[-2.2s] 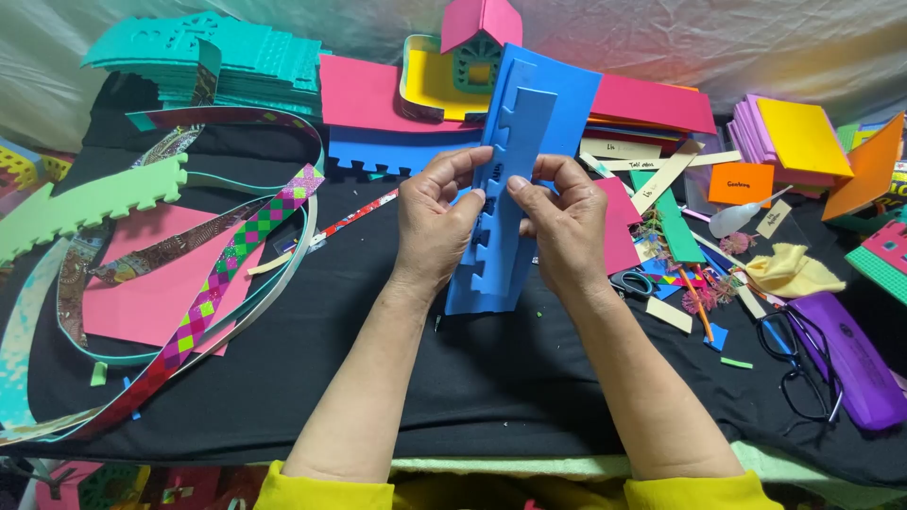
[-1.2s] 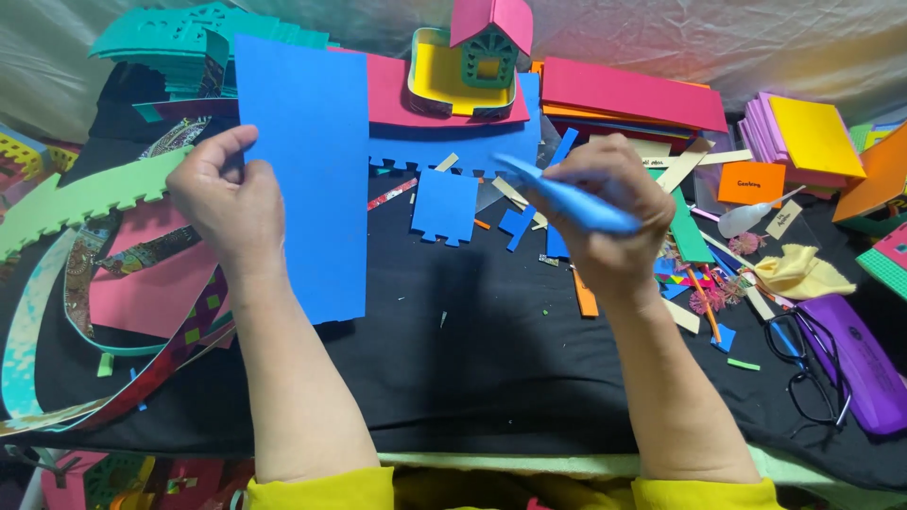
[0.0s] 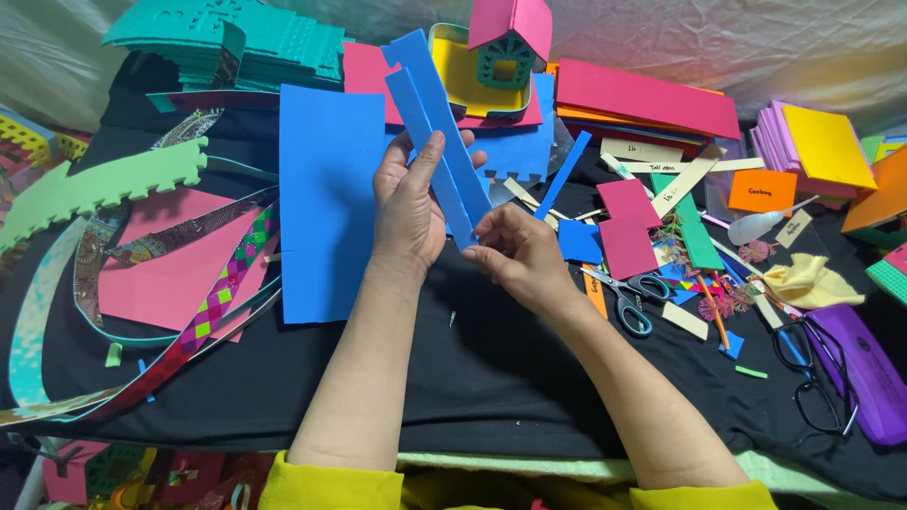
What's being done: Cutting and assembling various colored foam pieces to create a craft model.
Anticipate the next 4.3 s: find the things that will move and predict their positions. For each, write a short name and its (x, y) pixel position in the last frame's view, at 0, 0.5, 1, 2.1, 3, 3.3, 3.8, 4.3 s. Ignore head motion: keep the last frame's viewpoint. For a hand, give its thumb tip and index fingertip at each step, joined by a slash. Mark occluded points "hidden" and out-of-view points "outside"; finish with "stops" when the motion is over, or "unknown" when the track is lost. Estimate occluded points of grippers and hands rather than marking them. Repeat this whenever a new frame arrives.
stacked blue foam strips with toothed edge: (437, 142) (440, 150) (445, 142) (426, 135) (436, 131) (442, 133) (546, 196) (556, 204)
left hand: (441, 136)/(434, 125) (380, 127)/(429, 120) (413, 127)/(428, 113) (441, 140)/(428, 109) (467, 172)/(441, 118) (476, 174)/(451, 116) (543, 230)/(546, 179) (554, 234)/(561, 183)
right hand: (464, 251)/(475, 231) (501, 232)/(508, 211) (501, 224)/(508, 206) (486, 230)/(497, 203) (497, 223)/(507, 207) (496, 226)/(508, 211) (538, 175)/(591, 130) (563, 163)/(595, 136)

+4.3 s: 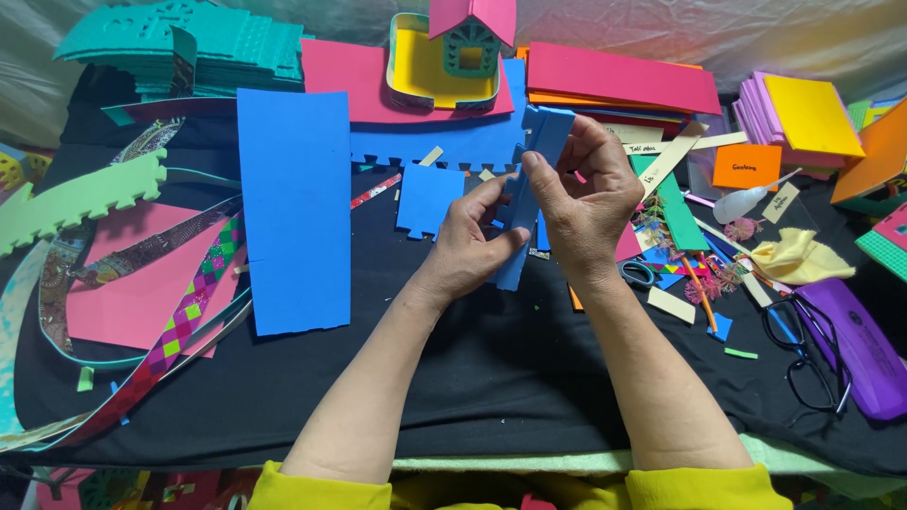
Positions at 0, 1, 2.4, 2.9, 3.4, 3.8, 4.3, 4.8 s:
stacked blue foam strips with toothed edge: (527, 195) (534, 196) (499, 172) (365, 127) (333, 132) (352, 122) (366, 118) (367, 120)
dark-handled scissors: (633, 275) (633, 275) (660, 167) (482, 281) (450, 256) (454, 242) (468, 240) (472, 240)
left hand: (528, 226)/(532, 172) (527, 234)/(529, 210) (484, 203)/(491, 199) (404, 146)/(392, 145) (369, 136)/(357, 137) (392, 137)/(382, 141) (403, 139)/(392, 140) (406, 139)/(395, 144)
right hand: (530, 153)/(561, 122) (569, 135)/(577, 128) (700, 198)/(690, 134) (518, 284)/(494, 259) (468, 268)/(447, 239) (472, 257)/(451, 231) (481, 252)/(460, 238) (483, 252)/(462, 234)

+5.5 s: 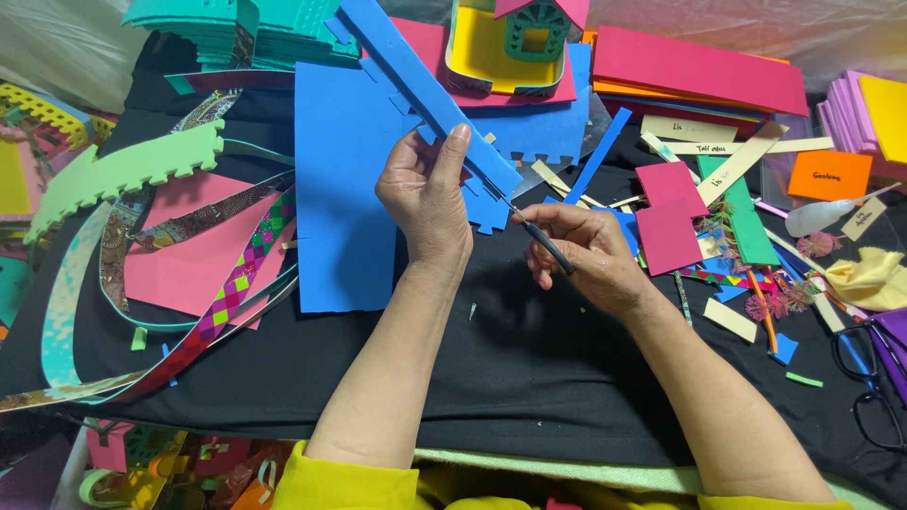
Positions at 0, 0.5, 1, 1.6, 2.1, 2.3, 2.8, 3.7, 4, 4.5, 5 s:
stacked blue foam strips with toothed edge: (425, 99) (424, 97) (423, 97) (443, 99) (441, 98) (443, 98) (457, 99) (464, 103) (463, 103) (472, 106) (480, 107)
left hand: (472, 123)/(459, 125) (471, 122)/(455, 122) (470, 121)/(454, 119) (483, 123)/(467, 119) (484, 122)/(467, 120) (486, 123)/(470, 121) (497, 127)/(481, 125) (505, 130)/(488, 126) (503, 130)/(486, 126) (513, 133)/(495, 129) (523, 137)/(504, 130)
right hand: (541, 246)/(518, 216) (539, 247)/(517, 217) (538, 249)/(518, 218) (543, 246)/(523, 214) (540, 249)/(524, 216) (541, 250)/(525, 218) (541, 247)/(526, 214) (541, 246)/(529, 212) (539, 248)/(529, 214) (539, 247)/(551, 203) (545, 245)/(562, 199)

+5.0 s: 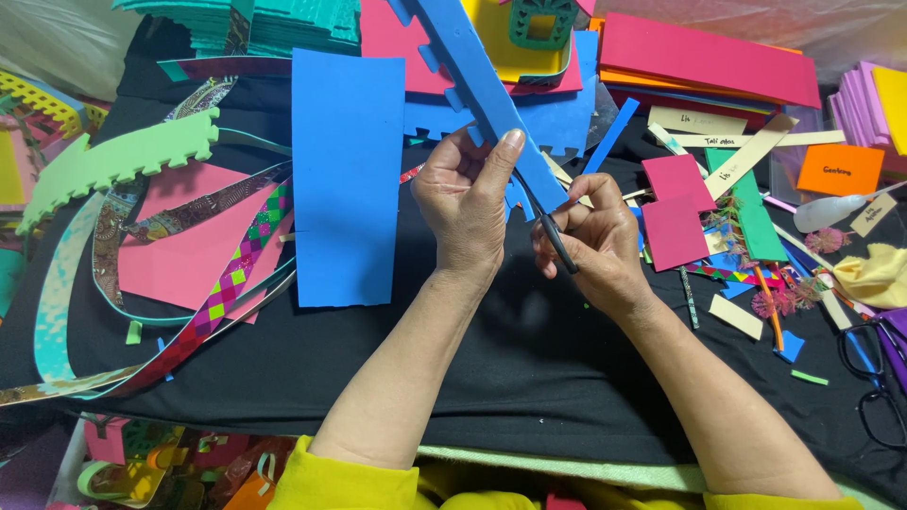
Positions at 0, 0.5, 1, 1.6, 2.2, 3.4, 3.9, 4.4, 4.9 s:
stacked blue foam strips with toothed edge: (485, 96) (493, 97) (459, 96) (615, 199) (609, 85) (474, 80) (485, 85) stops
dark-handled scissors: (547, 224) (550, 225) (555, 238) (719, 154) (732, 138) (607, 212) (606, 216) (599, 217) (594, 215)
left hand: (528, 129)/(509, 121) (536, 133)/(516, 123) (495, 117)/(480, 114) (556, 231)/(566, 224) (608, 189)/(576, 136) (492, 119)/(506, 105) (510, 125)/(530, 117) (511, 131)/(529, 121) (504, 129)/(523, 121)
right hand: (550, 240)/(568, 194) (550, 242)/(572, 193) (551, 265)/(557, 216) (697, 183)/(751, 96) (680, 153)/(758, 116) (590, 240)/(594, 198) (585, 237)/(589, 193) (574, 232)/(581, 191) (570, 235)/(581, 192)

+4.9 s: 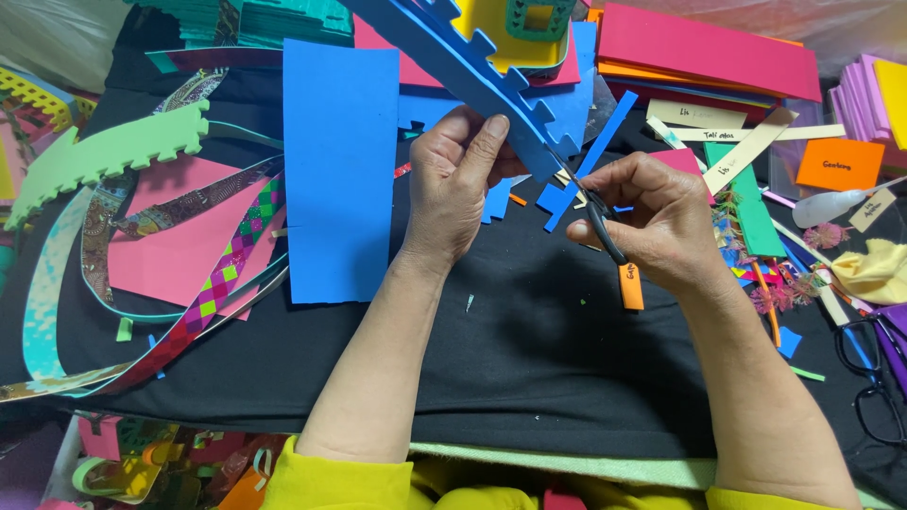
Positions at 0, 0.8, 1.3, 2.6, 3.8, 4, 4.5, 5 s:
stacked blue foam strips with toothed edge: (475, 76) (475, 73) (470, 73) (503, 85) (531, 96) (527, 92) (540, 98) (536, 98)
left hand: (500, 121)/(519, 113) (513, 126)/(528, 132) (509, 122)/(523, 132) (537, 137)/(553, 135) (564, 144)/(575, 166) (557, 142)/(566, 166) (568, 153)/(567, 188) (558, 150)/(557, 186)
right hand: (568, 229)/(579, 186) (575, 229)/(586, 184) (570, 227)/(584, 183) (578, 225)/(591, 181) (569, 229)/(620, 170) (571, 228)/(617, 174) (574, 232)/(615, 155) (559, 232)/(583, 179)

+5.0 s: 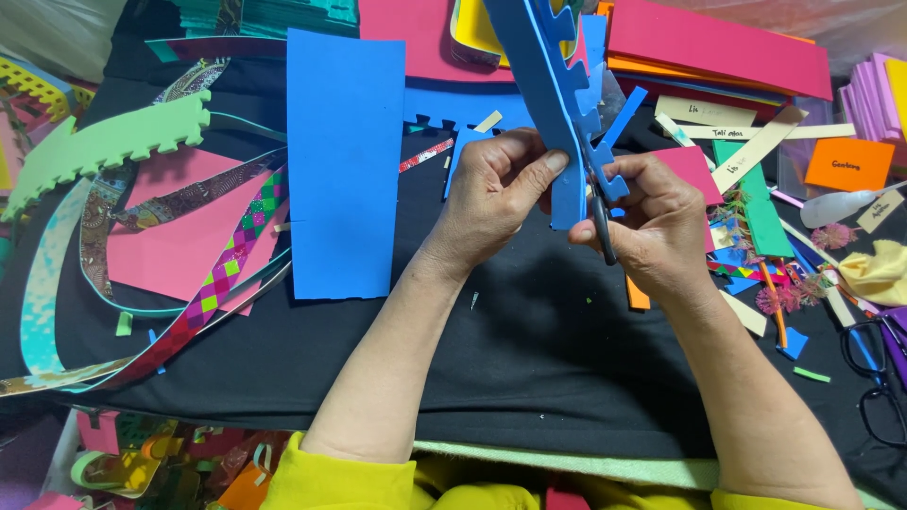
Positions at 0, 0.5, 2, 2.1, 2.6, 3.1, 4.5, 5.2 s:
stacked blue foam strips with toothed edge: (550, 92) (564, 96) (574, 100) (576, 101) (566, 97) (565, 97) (580, 96) (575, 93)
left hand: (571, 145)/(569, 183) (584, 159)/(577, 196) (589, 175)/(583, 204) (586, 173)/(581, 201) (582, 162)/(571, 202) (584, 162)/(569, 206) (587, 171)/(588, 194) (586, 164)/(588, 191)
right hand: (568, 230)/(593, 175) (574, 227)/(597, 170) (581, 218)/(606, 170) (580, 217)/(602, 170) (567, 217)/(587, 175) (566, 217)/(588, 179) (571, 204)/(600, 165) (570, 209)/(599, 166)

